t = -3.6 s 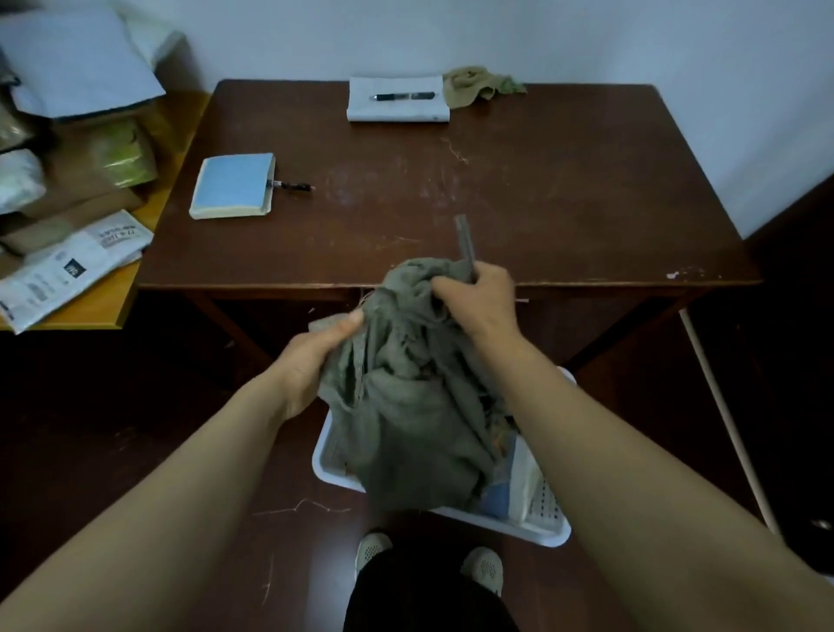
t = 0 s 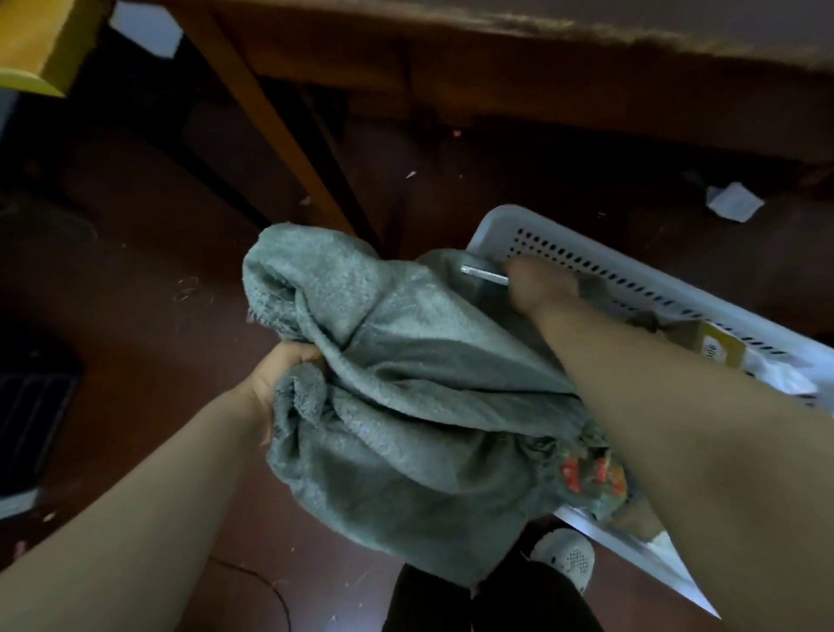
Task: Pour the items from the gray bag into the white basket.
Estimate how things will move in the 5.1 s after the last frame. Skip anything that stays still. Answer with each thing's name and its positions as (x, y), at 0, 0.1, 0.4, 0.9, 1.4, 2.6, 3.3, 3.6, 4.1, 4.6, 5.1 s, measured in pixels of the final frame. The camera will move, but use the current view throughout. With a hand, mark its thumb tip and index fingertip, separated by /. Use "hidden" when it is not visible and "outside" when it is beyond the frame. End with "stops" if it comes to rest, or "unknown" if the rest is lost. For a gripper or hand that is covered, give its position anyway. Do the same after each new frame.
gray woven bag: (424, 404) (425, 401) (476, 389) (556, 427) (571, 428) (702, 425) (577, 427) (558, 428) (574, 359) (595, 389) (747, 370)
slim metal utility knife: (489, 276) (503, 275) (651, 251) (775, 307) (745, 314) outside (730, 344) (711, 355) (735, 319) (778, 334) outside
pile of small parcels: (691, 417) (685, 429) (711, 432) (795, 428) (809, 465) outside (780, 451) (747, 418) (818, 409) outside outside
right hand: (507, 283)/(502, 275) (530, 286)/(524, 287) (599, 276)/(592, 265) (681, 363)/(667, 360) (672, 341)/(738, 354) outside (660, 380)/(670, 367) (656, 394)/(674, 389) (676, 342)/(692, 342) (698, 350)/(709, 340) (819, 334)/outside

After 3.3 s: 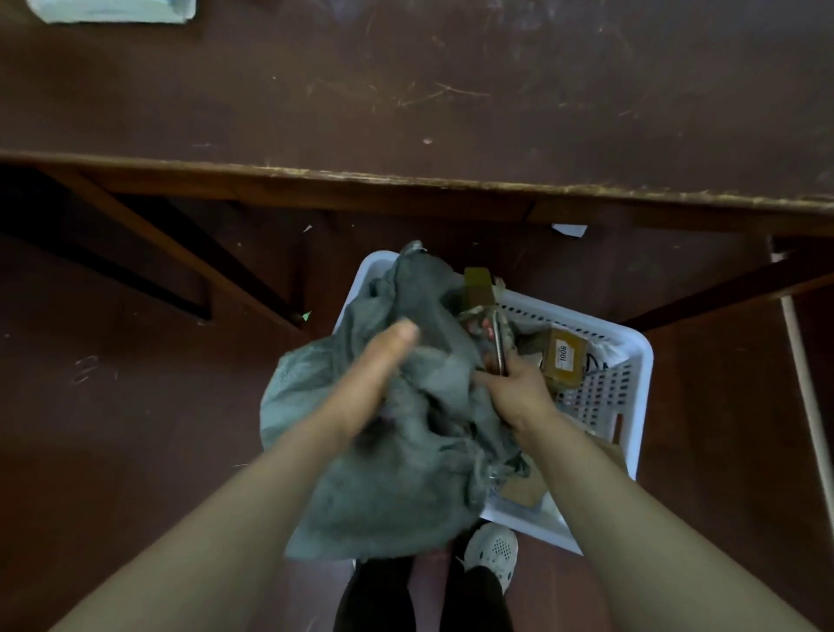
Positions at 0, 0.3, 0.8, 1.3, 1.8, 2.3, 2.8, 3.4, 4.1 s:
gray woven bag: (397, 424) (411, 429) (393, 373) (388, 393) (429, 365) (388, 427) (394, 437) (443, 410) (503, 373)
slim metal utility knife: (498, 343) (497, 352) (493, 326) (506, 333) (546, 323) (485, 338) (474, 374) (530, 364) (661, 328)
pile of small parcels: (541, 410) (544, 391) (559, 373) (556, 406) (589, 457) (557, 428) (537, 413) (573, 419) (587, 521)
left hand: (417, 318)/(420, 334) (393, 321)/(329, 286) (385, 253)/(384, 267) (394, 284)/(384, 274) (395, 265)/(418, 208) (308, 340)/(270, 375) (346, 427)/(249, 408) (383, 344)/(380, 364) (492, 250)/(472, 248)
right hand: (461, 377)/(465, 366) (469, 387)/(475, 382) (464, 348)/(467, 347) (467, 352)/(470, 344) (506, 331)/(510, 343) (444, 366)/(441, 360) (459, 412)/(464, 412) (512, 382)/(501, 376) (613, 338)/(630, 381)

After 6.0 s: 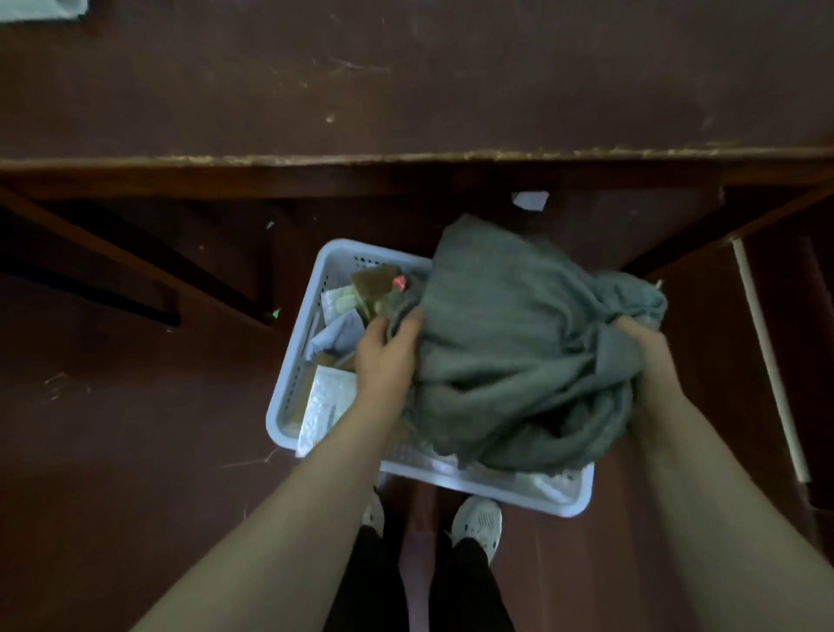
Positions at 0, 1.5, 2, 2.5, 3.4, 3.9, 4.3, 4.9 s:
gray woven bag: (521, 349) (422, 377) (413, 370) (465, 356) outside hidden hidden hidden
slim metal utility knife: hidden (473, 379) (453, 359) (611, 336) hidden hidden hidden hidden
pile of small parcels: (378, 352) (451, 359) (442, 363) (506, 437) outside stops
left hand: (425, 296)/(425, 299) (402, 395)/(410, 347) (397, 376)/(401, 355) (459, 333)/(460, 260) outside/(673, 136) unknown
right hand: (590, 322)/(581, 325) (451, 394)/(471, 343) (447, 365)/(458, 380) (578, 327)/(574, 347) unknown

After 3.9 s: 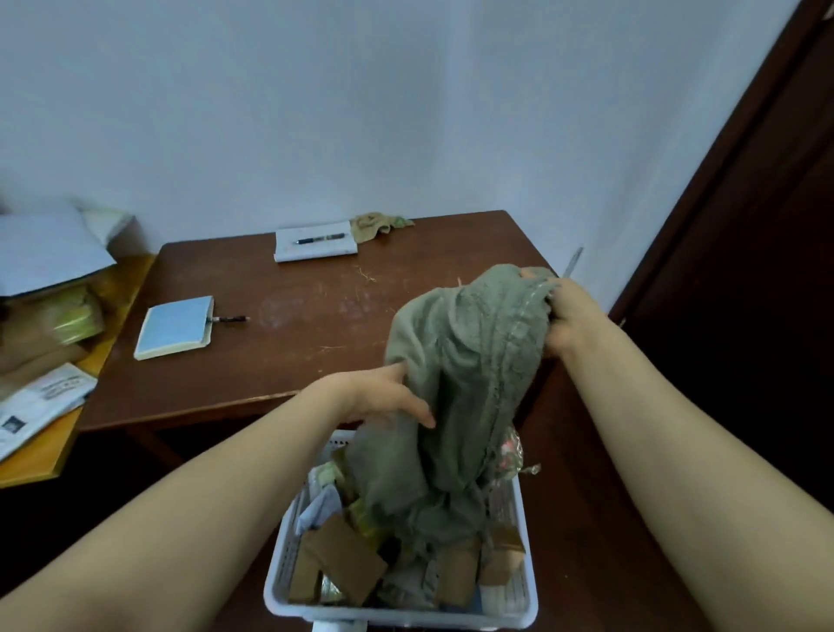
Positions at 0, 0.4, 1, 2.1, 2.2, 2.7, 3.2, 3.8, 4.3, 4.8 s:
gray woven bag: (456, 397) (472, 343) (495, 352) (460, 321) (453, 313) (448, 363) (495, 348) (453, 403) (460, 414) (426, 410)
slim metal utility knife: (572, 265) (608, 222) (675, 144) (584, 262) (522, 289) (556, 176) (671, 158) (541, 290) (486, 277) (509, 333)
left hand: (437, 416)/(426, 380) (423, 376)/(389, 337) (416, 317)/(421, 328) (472, 120)/(481, 121) (477, 106)/(489, 102) (434, 328)/(394, 270) (410, 309)/(417, 300) (477, 290)/(498, 292) (442, 350)/(419, 329) (429, 306)/(440, 325)
right hand: (514, 278)/(528, 283) (576, 145)/(536, 152) (595, 180)/(621, 165) (521, 298)/(550, 249) (477, 334)/(499, 276) (509, 230)/(526, 221) (593, 221)/(629, 212) (492, 352)/(527, 265) (440, 322)/(450, 308) (458, 377)/(477, 328)

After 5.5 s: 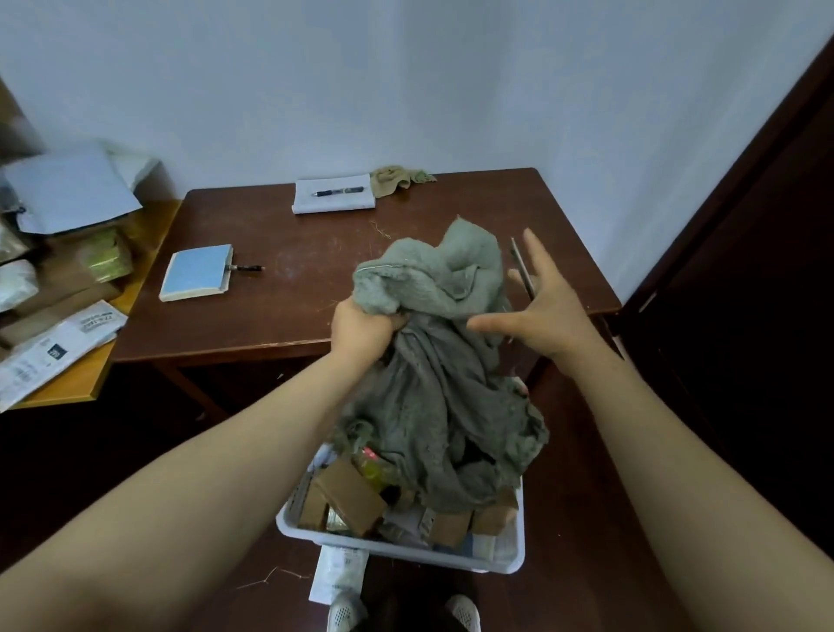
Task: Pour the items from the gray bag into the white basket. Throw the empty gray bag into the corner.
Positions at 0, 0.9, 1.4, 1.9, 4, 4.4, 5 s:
gray woven bag: (440, 365) (462, 418) (418, 347) (438, 380) hidden (270, 597) (254, 616)
slim metal utility knife: (523, 268) (487, 331) (538, 360) (514, 352) (349, 567) (359, 563) (332, 602)
white padded mailer: (339, 573) (339, 573) (339, 573) (339, 573) (330, 574) (337, 572) (308, 589)
left hand: (408, 306)/(392, 297) (445, 381)/(412, 324) (382, 344)/(359, 321) (408, 342)/(408, 359) unknown
right hand: (466, 326)/(522, 233) (444, 365)/(455, 321) (515, 353)/(504, 366) (465, 351)/(470, 347) (349, 584)/(345, 585) (353, 581)/(354, 580) (327, 611)/(334, 612)

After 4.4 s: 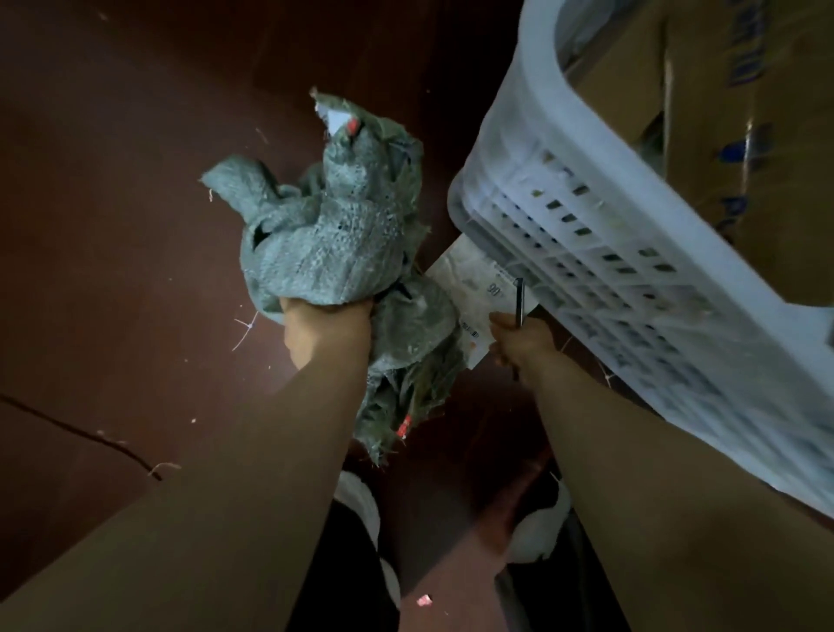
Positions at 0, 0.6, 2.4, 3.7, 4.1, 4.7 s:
gray woven bag: (349, 261) (324, 309) hidden hidden hidden outside
slim metal utility knife: (519, 306) (557, 406) hidden hidden hidden outside
white padded mailer: (477, 295) (547, 347) hidden hidden hidden hidden
left hand: (365, 288)/(314, 287) (343, 351)/(224, 365) unknown
right hand: (495, 326)/(491, 323) (544, 428)/(539, 427) unknown

